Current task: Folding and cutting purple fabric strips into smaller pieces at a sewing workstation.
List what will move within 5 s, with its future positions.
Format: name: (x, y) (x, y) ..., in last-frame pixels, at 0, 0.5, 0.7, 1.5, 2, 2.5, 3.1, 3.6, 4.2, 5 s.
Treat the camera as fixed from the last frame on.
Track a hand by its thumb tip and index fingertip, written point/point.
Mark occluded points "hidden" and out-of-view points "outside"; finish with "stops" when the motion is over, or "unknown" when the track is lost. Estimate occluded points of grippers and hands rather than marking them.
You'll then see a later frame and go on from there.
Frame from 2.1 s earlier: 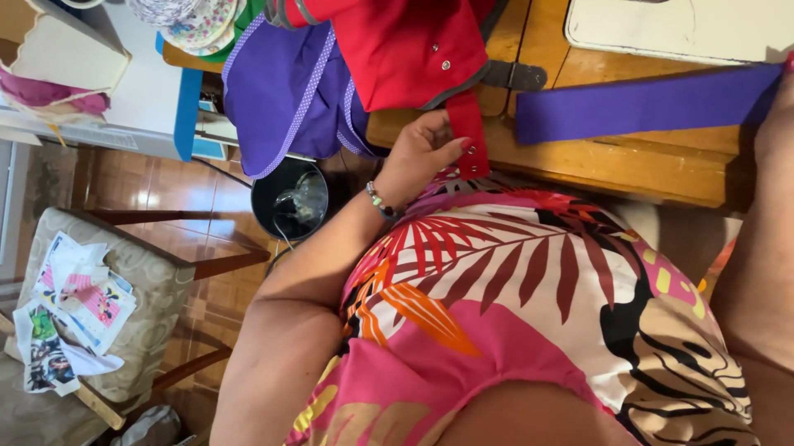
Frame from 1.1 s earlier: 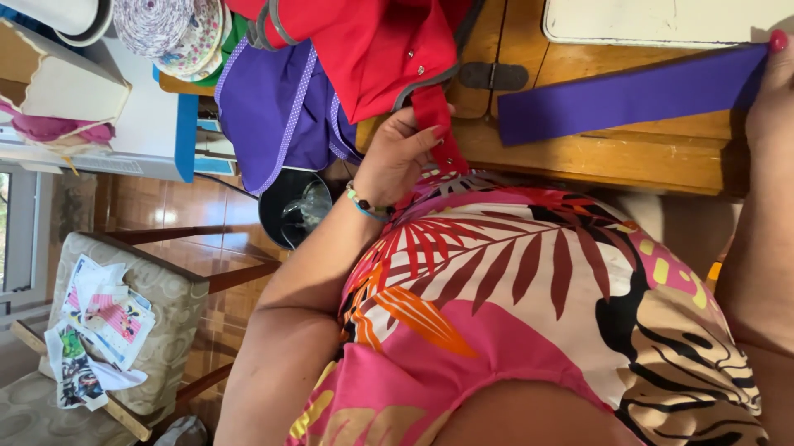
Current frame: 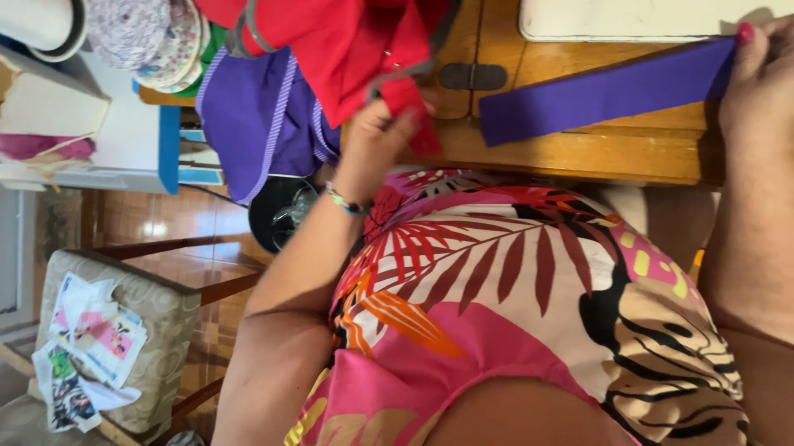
red garment with grey trim: (354, 43) outside outside outside stops
purple fabric strip: (610, 92) (605, 89) (600, 93) (672, 86) (594, 132) (565, 140) (567, 144) (585, 147) (634, 150) (641, 118)
left hand: (417, 110)/(426, 105) outside outside (684, 67)/(708, 18) (654, 93)/(648, 71) (636, 87)/(627, 72) (626, 83)/(612, 83) (665, 84)/(683, 51) (702, 57)/(722, 54) outside
right hand: (758, 25)/(757, 34) (764, 21)/(765, 30) (759, 21)/(762, 35) (755, 21)/(761, 36) (674, 65)/(699, 28) (636, 80)/(651, 68) (641, 74)/(653, 70) (654, 79)/(676, 77) (679, 82)/(763, 49) (649, 83)/(657, 80)

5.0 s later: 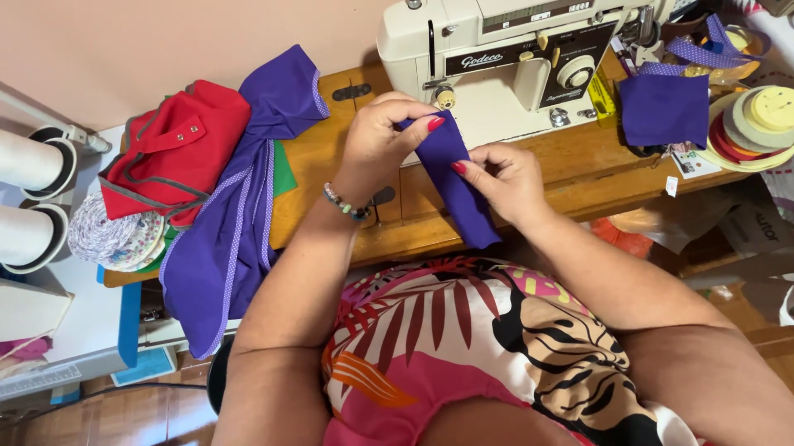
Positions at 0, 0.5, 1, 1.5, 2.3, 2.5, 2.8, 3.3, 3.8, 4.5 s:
purple fabric strip: (457, 181) (458, 184) (451, 201) (452, 196) (450, 194) (447, 196) (449, 197) (450, 198) (434, 188) (431, 190)
left hand: (437, 119)/(442, 113) (431, 123)/(438, 119) (424, 138)/(425, 133) (424, 136)/(417, 139) (426, 137)/(424, 142) (427, 144)/(427, 142) (428, 151)/(422, 128) (432, 158)/(430, 138) (422, 150)/(426, 130) (433, 167)/(426, 134)
right hand: (456, 164)/(460, 162) (451, 172)/(463, 166) (445, 179)/(459, 168) (435, 171)/(434, 154) (432, 169)/(431, 150) (430, 175)/(430, 149) (435, 183)/(434, 149) (436, 183)/(436, 150) (431, 154)/(433, 124) (462, 107)/(475, 111)

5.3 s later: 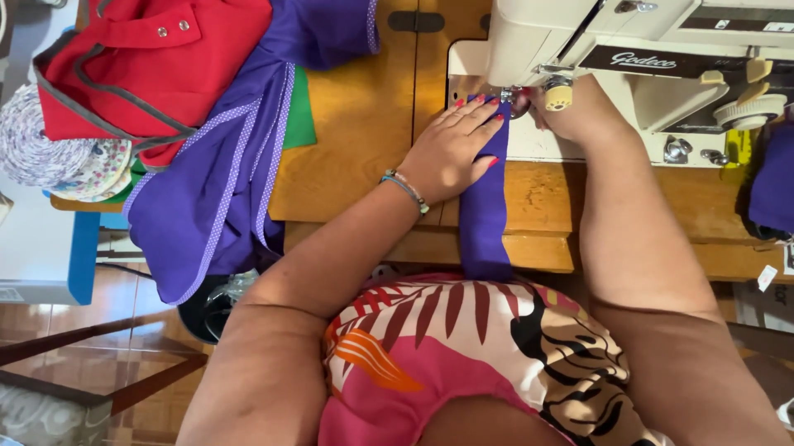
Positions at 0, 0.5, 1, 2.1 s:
right hand: (536, 92)/(531, 107) (536, 95)/(546, 101) (522, 79)/(530, 81) (529, 58)/(532, 53)

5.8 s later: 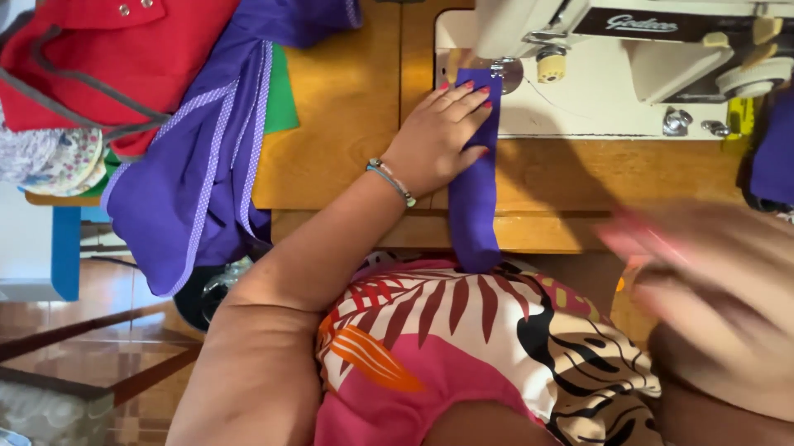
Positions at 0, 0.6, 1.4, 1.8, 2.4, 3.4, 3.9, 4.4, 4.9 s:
left hand: (484, 152)/(490, 108) (490, 174)/(491, 125) (489, 252)/(493, 203) (490, 290)/(489, 222) (491, 284)/(484, 225) (460, 248)/(487, 224) (467, 258)/(495, 227) (485, 267)/(497, 244) (488, 266)/(493, 249)
right hand: (649, 273)/(611, 228) (517, 243)/(517, 236) (493, 247)/(488, 230) (503, 252)/(499, 225) (480, 259)/(472, 244) (483, 245)/(474, 229) (477, 259)/(472, 235) (478, 263)/(472, 240) (477, 264)/(469, 234)

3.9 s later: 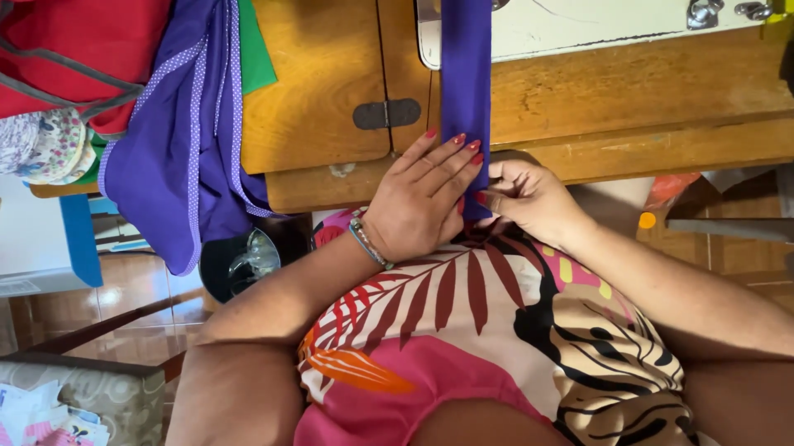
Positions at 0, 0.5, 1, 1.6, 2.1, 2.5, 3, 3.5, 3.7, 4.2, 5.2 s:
left hand: (461, 196)/(487, 158) (482, 204)/(493, 178) (486, 203)/(489, 184) (485, 207)/(489, 186) (490, 221)/(481, 192) (483, 205)/(481, 185) (481, 125)/(469, 59) (484, 132)/(477, 62) (488, 134)/(480, 60) (488, 145)/(477, 60) (479, 143)/(472, 54)
right hand: (478, 200)/(470, 176) (479, 205)/(471, 182) (478, 205)/(467, 175) (475, 206)/(464, 177) (489, 182)/(475, 187) (483, 179)/(473, 194) (481, 183)/(485, 204) (481, 184)/(495, 204) (481, 183)/(495, 205) (489, 186)/(494, 208) (613, 78)/(617, 93)

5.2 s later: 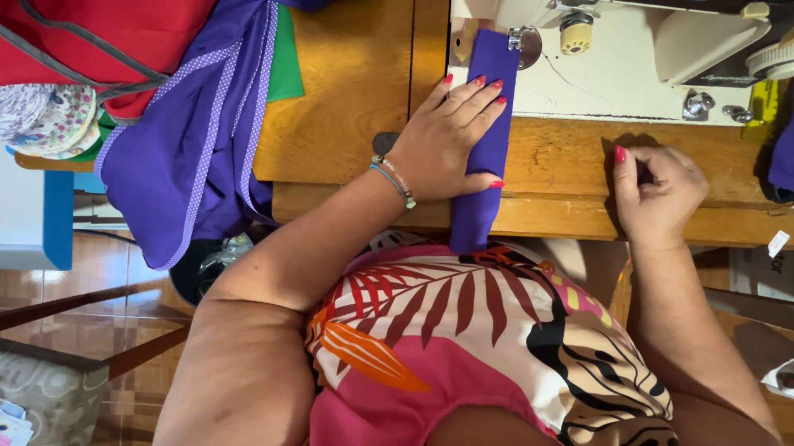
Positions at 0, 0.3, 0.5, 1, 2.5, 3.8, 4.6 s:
purple fabric strip: (489, 142) (491, 136) (492, 131) (493, 118) (496, 69) (501, 44) (499, 52)
left hand: (496, 184)/(503, 103) (499, 179)/(503, 97) (501, 171)/(504, 91) (502, 156)/(505, 76) (506, 98)/(505, 22) (516, 65)/(474, 50) (493, 117)/(504, 107)

